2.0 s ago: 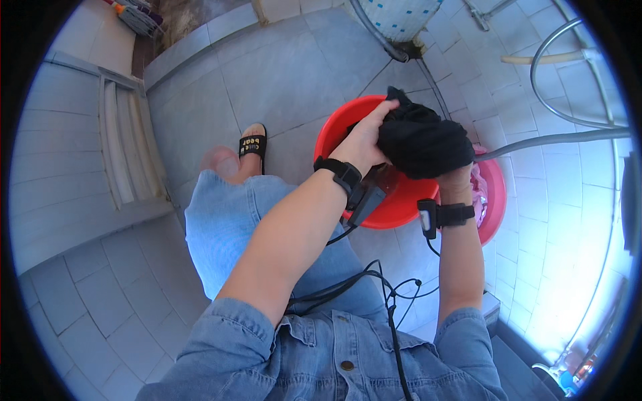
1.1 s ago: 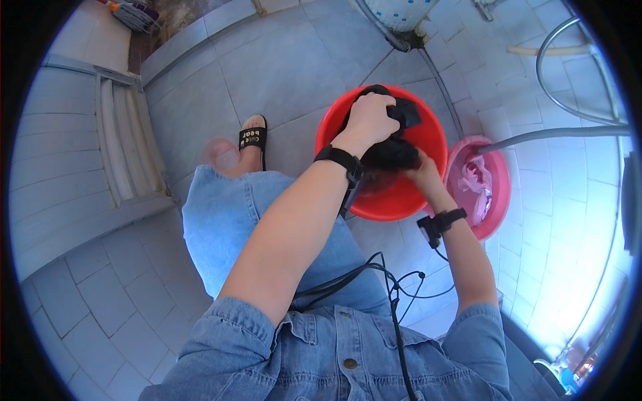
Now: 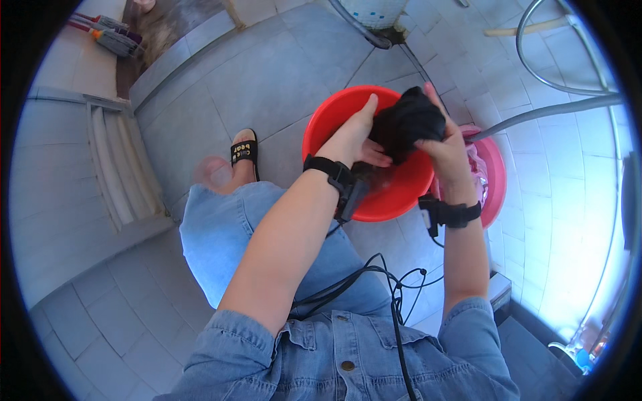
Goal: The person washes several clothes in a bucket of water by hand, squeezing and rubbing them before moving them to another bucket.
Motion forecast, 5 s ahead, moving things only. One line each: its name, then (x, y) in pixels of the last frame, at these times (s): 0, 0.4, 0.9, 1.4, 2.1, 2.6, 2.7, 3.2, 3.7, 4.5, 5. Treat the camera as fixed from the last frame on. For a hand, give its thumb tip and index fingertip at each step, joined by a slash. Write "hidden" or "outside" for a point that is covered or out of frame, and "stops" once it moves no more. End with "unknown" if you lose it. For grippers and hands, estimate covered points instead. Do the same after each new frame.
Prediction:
black garment: (408, 123) (390, 127) (392, 124) (377, 87) (394, 105) (414, 110) (408, 118) (406, 119) (415, 134) (437, 141) (426, 141)
left hand: (380, 119)/(383, 122) (384, 119)/(379, 118) (375, 116)/(363, 112) (390, 107)/(381, 85) (353, 82)/(356, 89) (343, 77)/(376, 94) (338, 75)/(377, 88) (362, 81)/(391, 91) (359, 81)/(390, 104) (429, 172)/(433, 160) (430, 188)/(437, 178)
right hand: (415, 143)/(420, 94) (416, 118)/(403, 114) (424, 107)/(417, 103) (409, 128)/(414, 106) (431, 116)/(424, 107) (424, 121)/(434, 104) (423, 123)/(427, 106) (395, 130)/(402, 110) (446, 124)/(432, 106) (425, 144)/(415, 116) (412, 129)/(405, 131)

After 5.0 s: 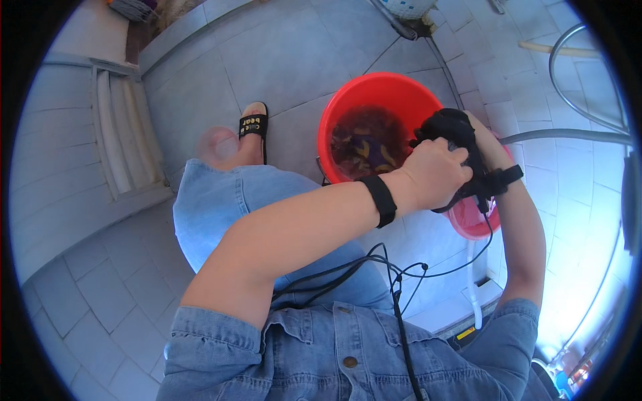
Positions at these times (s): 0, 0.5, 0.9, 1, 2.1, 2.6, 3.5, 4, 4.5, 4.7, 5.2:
black garment: (451, 138) (462, 149) (487, 188) (487, 189) (476, 160) stops
blue and green patterned garment: (365, 149) (365, 149) (365, 149) (365, 149) (365, 149) (365, 149) (365, 149) (337, 119) (461, 96) (430, 104) (393, 73)
left hand: (449, 184)/(457, 176) (460, 134)/(449, 109) (506, 142)/(504, 124) (508, 118)/(508, 100) (343, 55)/(346, 53) (289, 42)/(295, 45) (279, 4)/(292, 4) outside (383, 80)/(376, 90) (369, 84)/(379, 90) (367, 62)/(373, 73)
right hand: (439, 124)/(432, 126) (472, 136)/(460, 120) (497, 210)/(497, 198) (490, 209)/(495, 200) (571, 180)/(572, 170) unknown

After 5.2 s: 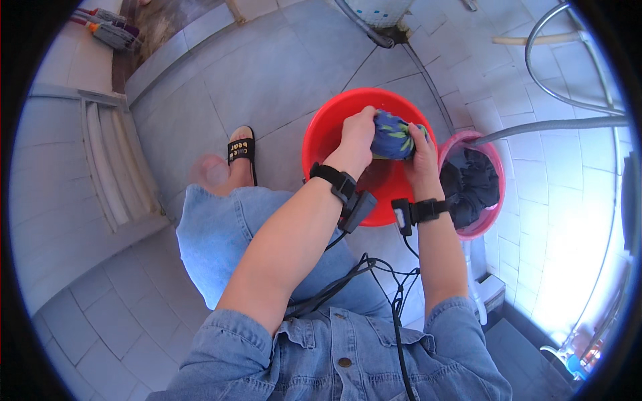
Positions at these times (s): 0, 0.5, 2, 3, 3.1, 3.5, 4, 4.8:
blue and green patterned garment: (392, 137) (404, 143) (417, 146) (410, 139) (405, 136) (406, 143) (388, 146) (398, 143)
left hand: (375, 108)/(380, 117) (403, 128)/(404, 130) (382, 116)/(378, 125) (398, 115)/(404, 129) (395, 113)/(402, 124) (410, 132)/(401, 123) (373, 119)/(364, 122) (412, 116)/(414, 127)
right hand: (413, 127)/(405, 121) (419, 130)/(411, 130) (436, 157)/(442, 131) (440, 131)/(430, 118) (438, 129)/(426, 118) (417, 124)/(401, 123) (409, 154)/(405, 148) (418, 142)/(413, 117)

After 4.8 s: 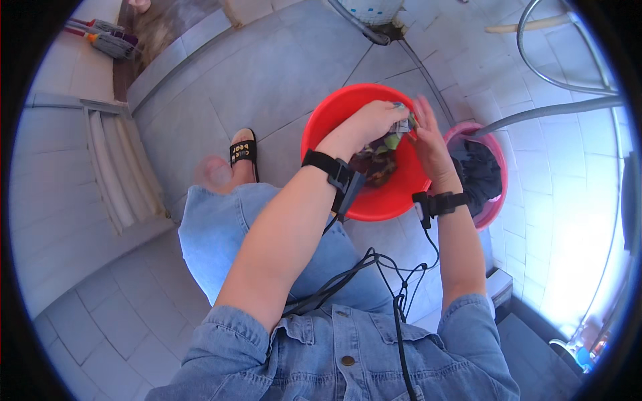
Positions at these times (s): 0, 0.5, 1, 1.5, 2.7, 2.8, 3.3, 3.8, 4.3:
blue and green patterned garment: (393, 135) (402, 132) (403, 130) (403, 135) (430, 123) (424, 122) (404, 132) (396, 128) (401, 137)
left hand: (405, 107)/(408, 118) (380, 106)/(391, 125) (397, 91)/(405, 105) (388, 104)/(393, 116) (367, 112)/(363, 108) (378, 112)/(376, 121) (392, 107)/(403, 113) (381, 98)/(390, 103) (398, 110)/(394, 115)
right hand: (413, 133)/(407, 108) (402, 128)/(405, 116) (411, 116)/(397, 112) (413, 113)/(408, 113) (445, 125)/(445, 109) (438, 132)/(444, 112) (416, 118)/(405, 112) (410, 110)/(401, 109) (411, 112)/(393, 114)

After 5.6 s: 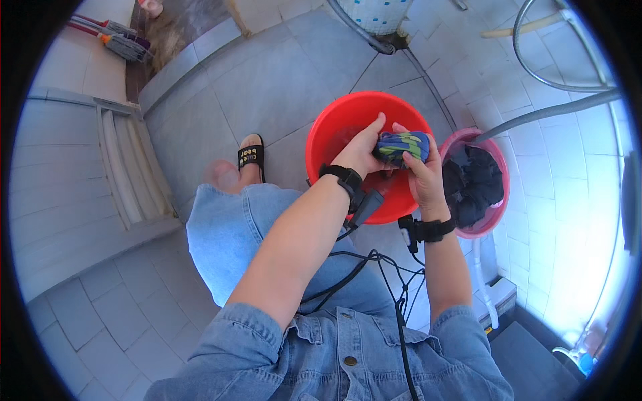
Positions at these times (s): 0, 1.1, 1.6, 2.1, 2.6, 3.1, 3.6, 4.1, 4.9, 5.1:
blue and green patterned garment: (402, 147) (399, 140) (397, 138) (394, 153) (374, 172) (409, 123) (398, 132) (404, 122) (402, 147) (395, 143)
left hand: (376, 113)/(394, 128) (392, 109)/(397, 116) (387, 112)/(388, 117) (393, 134)/(388, 135) (406, 141)/(411, 140) (369, 111)/(379, 109) (375, 101)/(393, 109) (384, 95)/(401, 105) (404, 131)/(399, 130) (386, 133)/(387, 128)
right hand: (406, 150)/(411, 129) (413, 119)/(400, 116) (411, 117)/(402, 116) (403, 134)/(396, 132) (385, 160)/(385, 131) (426, 140)/(423, 123) (409, 144)/(409, 121) (428, 115)/(420, 101) (410, 123)/(392, 123) (406, 141)/(398, 135)

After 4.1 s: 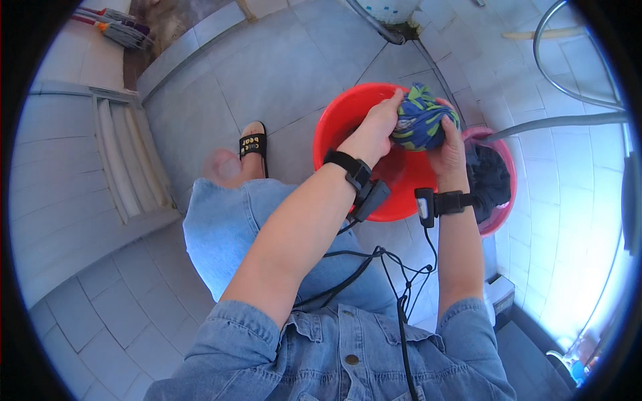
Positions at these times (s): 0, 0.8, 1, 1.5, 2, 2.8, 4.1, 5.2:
blue and green patterned garment: (420, 120) (416, 145) (408, 141) (419, 142) (430, 135) (416, 127) (427, 136) (416, 124)
left hand: (403, 91)/(418, 103) (420, 130)/(415, 128) (401, 130)/(402, 124) (410, 134)/(412, 125) (403, 109)/(413, 129) (396, 93)/(412, 108) (424, 116)/(446, 102) (398, 96)/(410, 104)
right hand: (446, 117)/(438, 101) (425, 122)/(406, 120) (419, 139)/(411, 132) (405, 138)/(402, 124) (432, 145)/(446, 114) (426, 117)/(423, 104) (416, 127)/(411, 114) (444, 106)/(426, 97)

